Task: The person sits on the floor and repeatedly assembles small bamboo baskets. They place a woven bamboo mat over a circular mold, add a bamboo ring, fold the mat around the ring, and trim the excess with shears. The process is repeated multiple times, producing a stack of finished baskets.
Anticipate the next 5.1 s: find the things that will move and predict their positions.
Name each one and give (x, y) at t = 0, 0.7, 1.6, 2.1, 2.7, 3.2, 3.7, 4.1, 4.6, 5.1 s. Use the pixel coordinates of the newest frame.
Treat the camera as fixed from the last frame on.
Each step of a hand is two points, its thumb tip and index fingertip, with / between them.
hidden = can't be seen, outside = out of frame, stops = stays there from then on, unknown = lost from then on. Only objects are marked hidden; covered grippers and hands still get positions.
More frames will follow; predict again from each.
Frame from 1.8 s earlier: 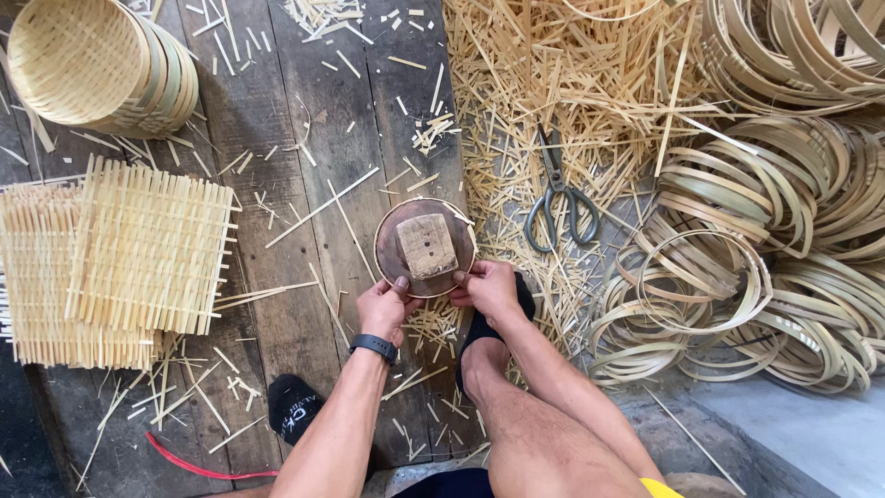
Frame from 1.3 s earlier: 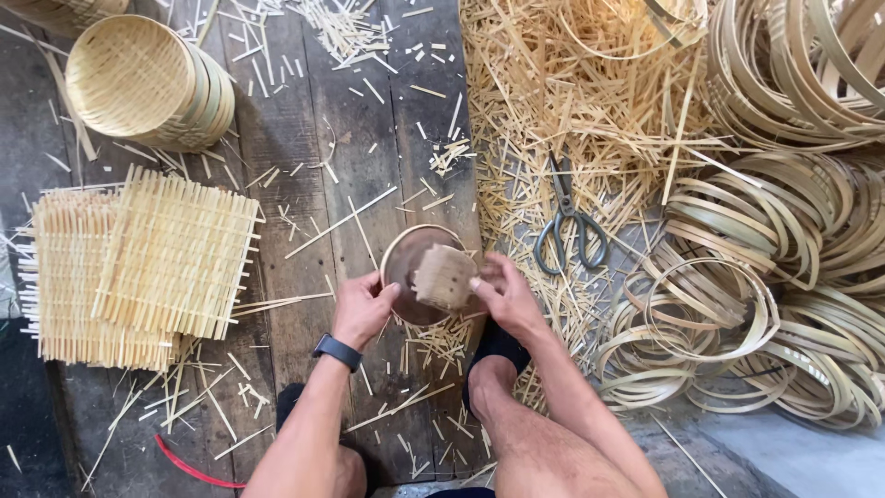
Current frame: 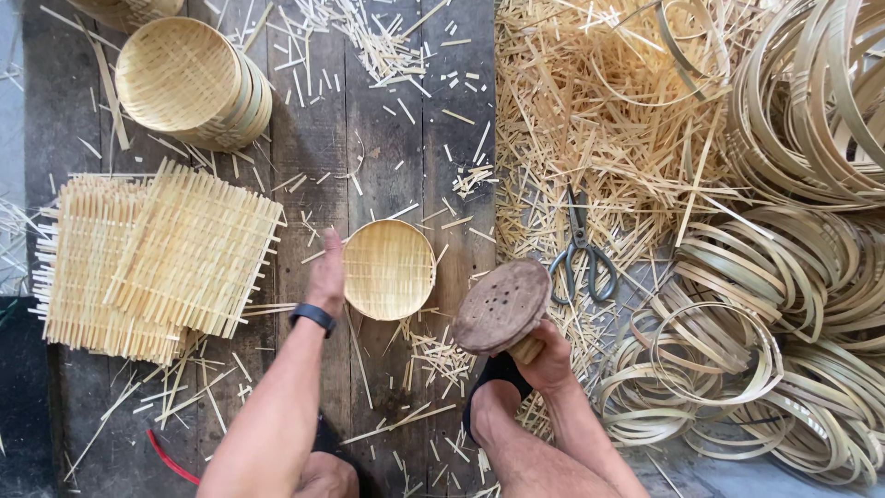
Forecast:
round wooden mold: (502, 310) (487, 317) (474, 310) (426, 264) (427, 258) hidden hidden hidden hidden hidden
small round bamboo basket: (389, 270) (389, 262) outside stops
square woven bamboo mat: (198, 249) (198, 249) (198, 249) (198, 249) (305, 211) (417, 255) (414, 253) (414, 254) (429, 244) (429, 244)
thin bamboo ring: (715, 354) (715, 354) (715, 354) (715, 354) (715, 354) (715, 354) (715, 354) (715, 354) (807, 362) (784, 369)
left hand: (330, 230)/(348, 253) (376, 301)/(375, 307) (449, 243)/(447, 260) (356, 239)/(339, 224) (317, 275)/(325, 245) (380, 267)/(345, 237) (376, 259)/(367, 246) (376, 260)/(362, 241) (334, 244)/(296, 224) (330, 236)/(311, 220)
right hand: (538, 319)/(503, 308) (515, 330)/(500, 297) (501, 320)/(491, 275) (462, 274)/(459, 279) (499, 255)/(483, 256) (475, 263)/(478, 255) (472, 263)/(477, 255) (471, 263)/(479, 251) (742, 331)/(766, 328) (818, 370)/(818, 370)

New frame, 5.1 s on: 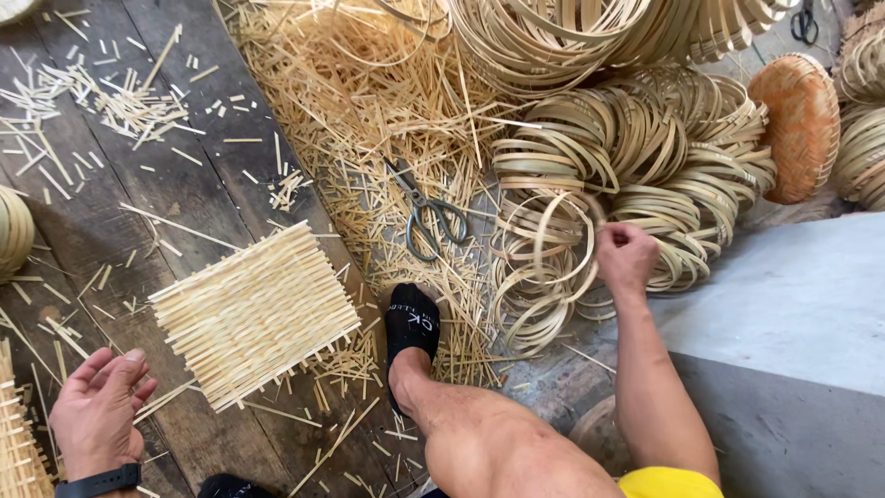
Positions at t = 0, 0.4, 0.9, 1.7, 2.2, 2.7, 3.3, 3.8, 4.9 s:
thin bamboo ring: (556, 241) (460, 85) (552, 230) (414, 305) outside (246, 473) (192, 413) (194, 405) (199, 321)
left hand: (134, 355)/(108, 352) (153, 348)/(133, 343) (158, 345)/(146, 340) (322, 284)/(332, 256) (143, 310)/(226, 377) (147, 323)/(217, 355) (155, 313)/(162, 342) (151, 316)/(146, 346) (157, 323)/(148, 318)
right hand: (602, 227)/(604, 227) (464, 103)/(465, 103) (606, 196)/(608, 194) (453, 230)/(452, 224) (225, 390)/(201, 385) (203, 368)/(185, 341) (259, 266)/(305, 298) (258, 267)/(308, 292) (287, 264)/(290, 251)

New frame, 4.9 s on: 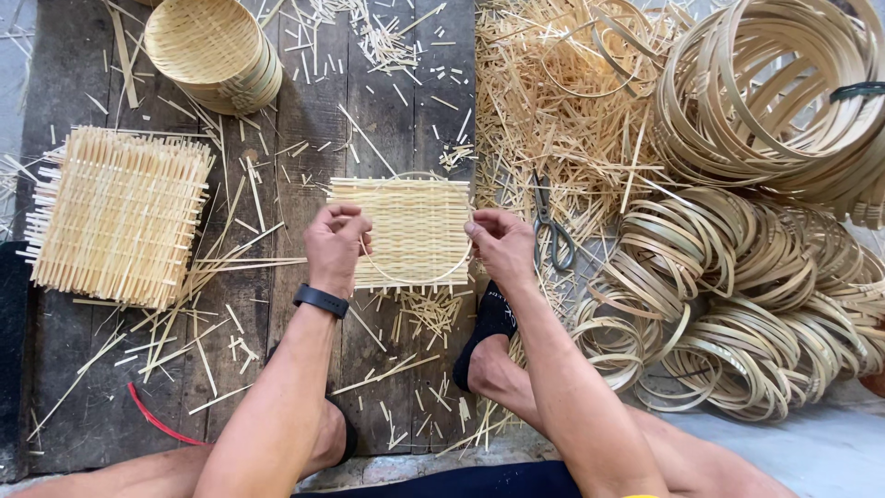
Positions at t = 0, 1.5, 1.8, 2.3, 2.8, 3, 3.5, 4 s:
square woven bamboo mat: (402, 232) (402, 232) (402, 232) (419, 220) stops
left hand: (365, 217)/(359, 210) (364, 238)/(358, 231) (365, 240)/(357, 234) (419, 196)/(420, 191) (416, 204)/(416, 195) (417, 204)/(415, 196) (417, 202)/(415, 196) (412, 197)/(411, 201)
right hand: (468, 225)/(471, 218) (450, 232)/(453, 229) (452, 232)/(455, 230) (404, 288)/(401, 221) (404, 283)/(400, 230) (403, 266)/(396, 228) (392, 293)/(396, 235) (394, 296)/(390, 246)

